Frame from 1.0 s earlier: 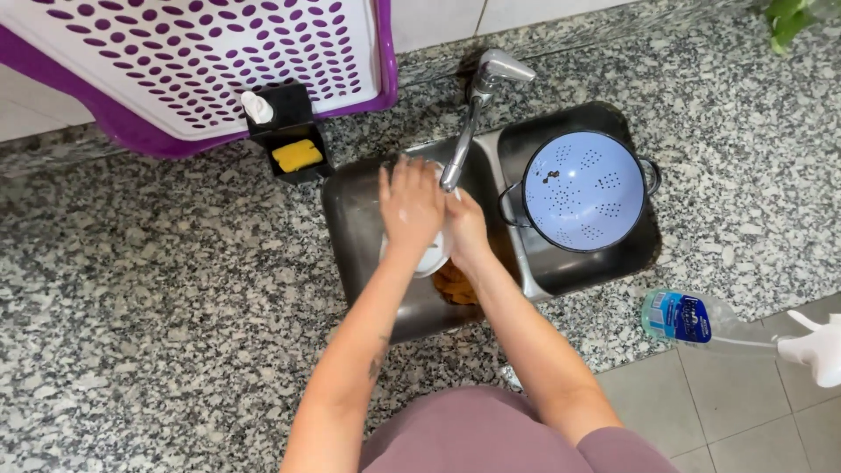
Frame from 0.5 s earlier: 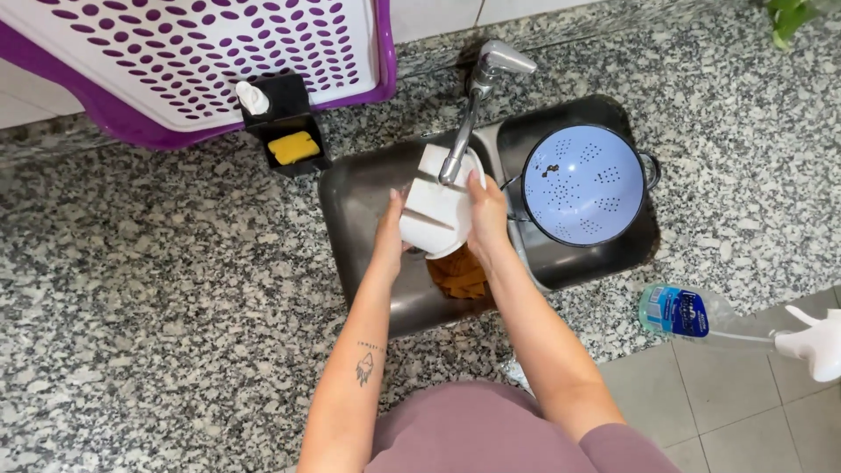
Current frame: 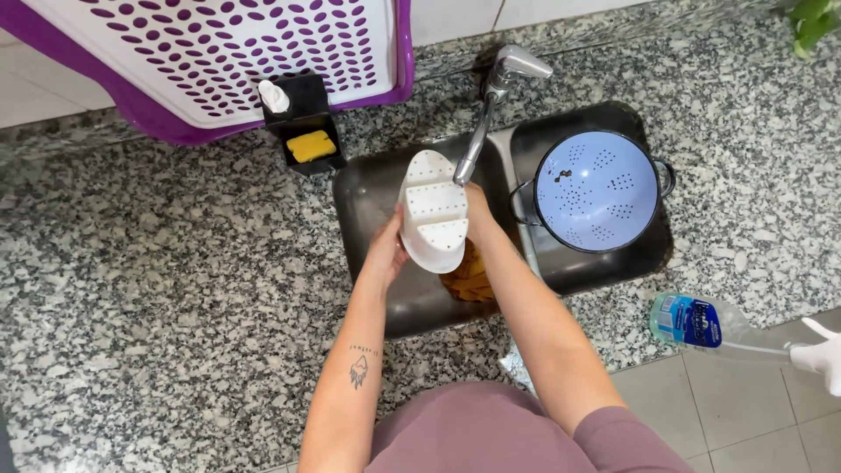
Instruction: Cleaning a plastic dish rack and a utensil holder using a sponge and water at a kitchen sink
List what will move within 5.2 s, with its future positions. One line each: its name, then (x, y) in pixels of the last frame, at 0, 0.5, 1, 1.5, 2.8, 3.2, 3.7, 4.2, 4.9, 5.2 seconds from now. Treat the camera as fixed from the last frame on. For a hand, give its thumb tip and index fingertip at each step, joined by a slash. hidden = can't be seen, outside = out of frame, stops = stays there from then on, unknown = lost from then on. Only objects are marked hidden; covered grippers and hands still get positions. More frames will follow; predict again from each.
white plastic utensil holder: (435, 213) (452, 223) (418, 213) (428, 225) (426, 205) (410, 194) (415, 218) (398, 223) (398, 223) (418, 215)
yellow sponge: (310, 146) (310, 146) (310, 146) (310, 146) (310, 146) (310, 146) (310, 146) (320, 157) (354, 174) (455, 180)
left hand: (402, 204)/(411, 212) (431, 193)/(432, 192) (445, 212)/(443, 219) (450, 251)/(441, 244) (383, 210)/(381, 195) (376, 220)/(369, 206) (368, 194)/(351, 184) (293, 135)/(285, 143) (261, 160)/(257, 108) (405, 243)/(377, 224)
right hand: (448, 176)/(443, 183) (446, 174)/(446, 161) (444, 181)/(448, 171) (460, 195)/(464, 196) (474, 180)/(468, 176) (461, 213)/(459, 207) (440, 207)/(446, 209) (319, 146)/(325, 135) (352, 156)/(352, 156) (449, 172)/(444, 175)

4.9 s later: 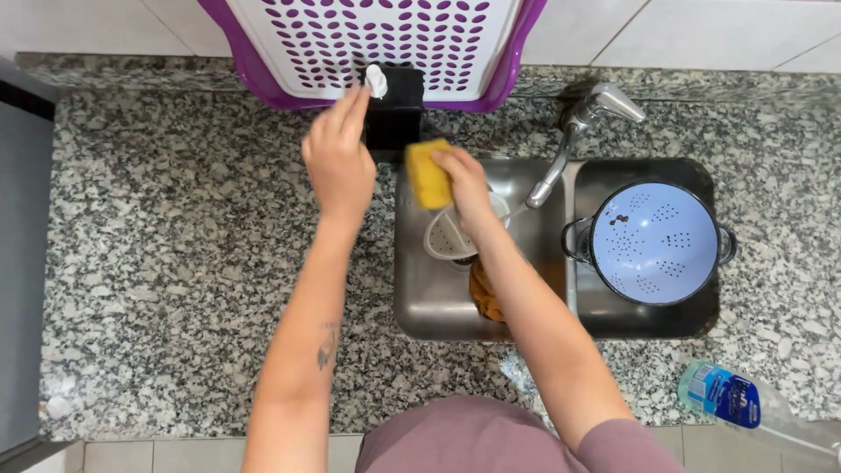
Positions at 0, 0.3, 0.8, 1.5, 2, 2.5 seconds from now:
white plastic utensil holder: (460, 229) (472, 227) (481, 230) (502, 211) (504, 210) (504, 223)
yellow sponge: (428, 173) (519, 201) (486, 220) (493, 233) (503, 235) hidden
left hand: (350, 140)/(364, 90) (448, 251)/(425, 226) (459, 242)/(448, 234) (462, 214)/(480, 221) (472, 207)/(478, 218) (472, 208)/(468, 210)
right hand: (435, 156)/(433, 155) (517, 193)/(510, 194) (467, 228)/(485, 214) (507, 241)/(504, 230) (497, 232)/(500, 227) (485, 281)/(480, 263)

